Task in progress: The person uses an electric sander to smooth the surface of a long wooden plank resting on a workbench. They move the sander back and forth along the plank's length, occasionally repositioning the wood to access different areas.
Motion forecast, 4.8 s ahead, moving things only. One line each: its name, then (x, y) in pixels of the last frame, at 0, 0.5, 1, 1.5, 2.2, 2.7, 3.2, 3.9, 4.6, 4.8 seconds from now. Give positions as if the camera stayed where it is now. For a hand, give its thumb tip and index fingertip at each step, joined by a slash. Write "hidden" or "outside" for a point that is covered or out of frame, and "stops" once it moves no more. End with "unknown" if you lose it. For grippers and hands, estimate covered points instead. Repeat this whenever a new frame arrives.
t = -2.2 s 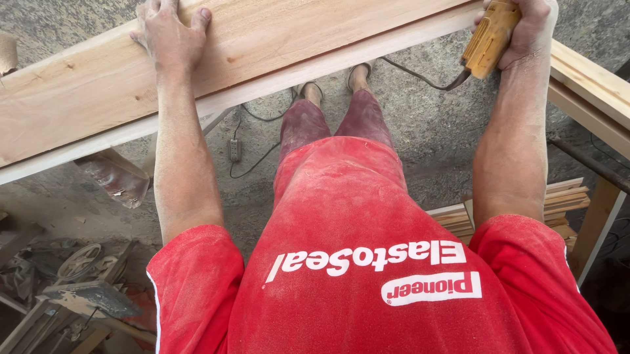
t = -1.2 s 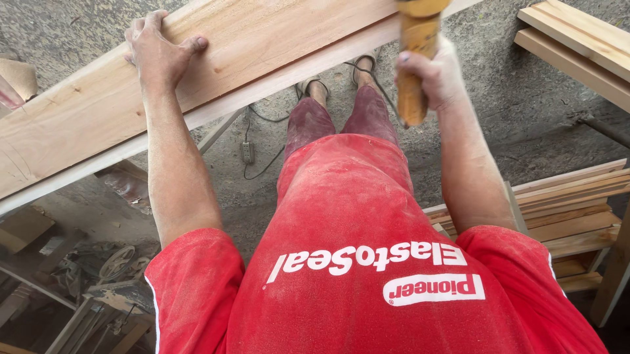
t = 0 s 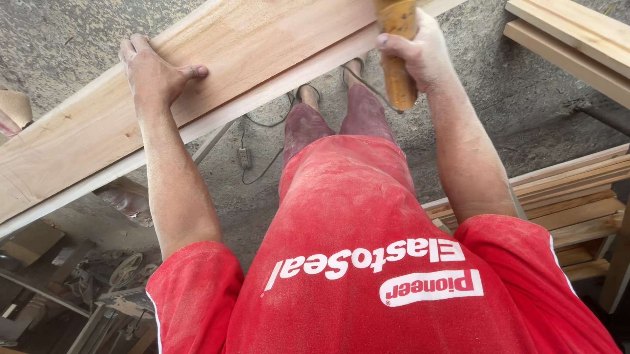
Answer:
yellow and black electric sander: (397, 20) (494, 24) (404, 62) (450, 48) (442, 27) outside (260, 64) (254, 71) (317, 39) (276, 65)
left hand: (206, 70)/(148, 40) (208, 72)/(153, 44) (208, 65)/(153, 37) (203, 71)/(150, 40) (191, 70)/(126, 32) (239, 70)/(186, 54) (267, 77)/(286, 71) (256, 87)/(283, 73) (319, 54)/(344, 48) (275, 78)/(305, 63)
right hand: (382, 41)/(391, 15) (494, 9)/outside (391, 89)/(396, 67) (432, 70)/(437, 47) (425, 54)/(426, 35) (389, 16)/outside (269, 92)/(262, 71) (266, 103)/(260, 85) (327, 72)/(320, 55) (294, 92)/(289, 73)

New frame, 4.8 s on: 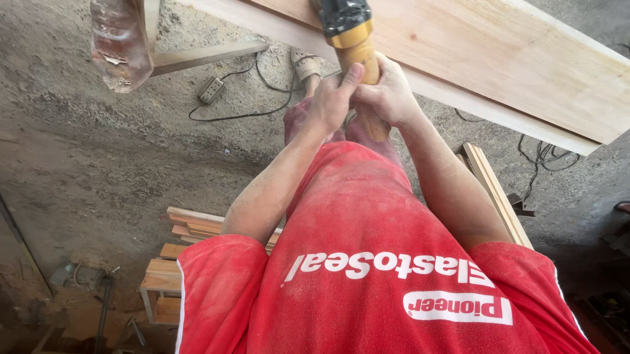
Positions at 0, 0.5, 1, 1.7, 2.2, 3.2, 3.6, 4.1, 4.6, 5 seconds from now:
yellow and black electric sander: (355, 54) (470, 78) (403, 56) (484, 75) (352, 51) (419, 57) (341, 34) (380, 61) (384, 71) (422, 70)
left hand: (355, 66)/(367, 74) (475, 89)/(454, 103) (406, 70)/(398, 81) (490, 88)/(451, 110) (353, 61)/(354, 93) (427, 70)/(405, 98) (340, 46)/(355, 72) (384, 77)/(383, 99) (388, 83)/(386, 94) (416, 90)/(402, 100)
right hand: (352, 89)/(354, 68) (458, 101)/(461, 84) (394, 85)/(393, 65) (468, 99)/(470, 85) (342, 79)/(343, 62) (408, 88)/(405, 71) (335, 70)/(338, 53) (370, 91)/(368, 75) (374, 99)/(377, 77) (408, 96)/(409, 81)

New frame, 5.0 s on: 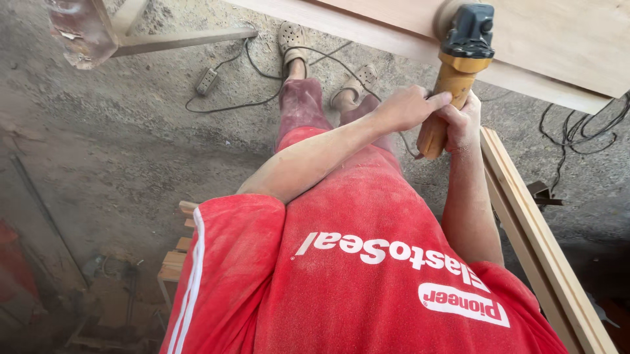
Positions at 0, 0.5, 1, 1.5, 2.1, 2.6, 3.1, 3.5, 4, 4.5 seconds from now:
yellow and black electric sander: (455, 77) (399, 47) (409, 56) (391, 47) (481, 104) (458, 50) (475, 90) (472, 103) (465, 127) (497, 150)
left hand: (449, 96)/(431, 107) (343, 268)/(387, 272) (248, 222)/(281, 237) outside outside outside outside outside outside outside
right hand: (440, 103)/(441, 88) (382, 60)/(392, 46) (393, 74)/(399, 63) (369, 62)/(379, 52) (474, 97)/(474, 93) (441, 57)/(445, 46) (459, 99)/(461, 86) (458, 110)/(462, 99) (451, 132)/(454, 121) (489, 152)/(483, 144)

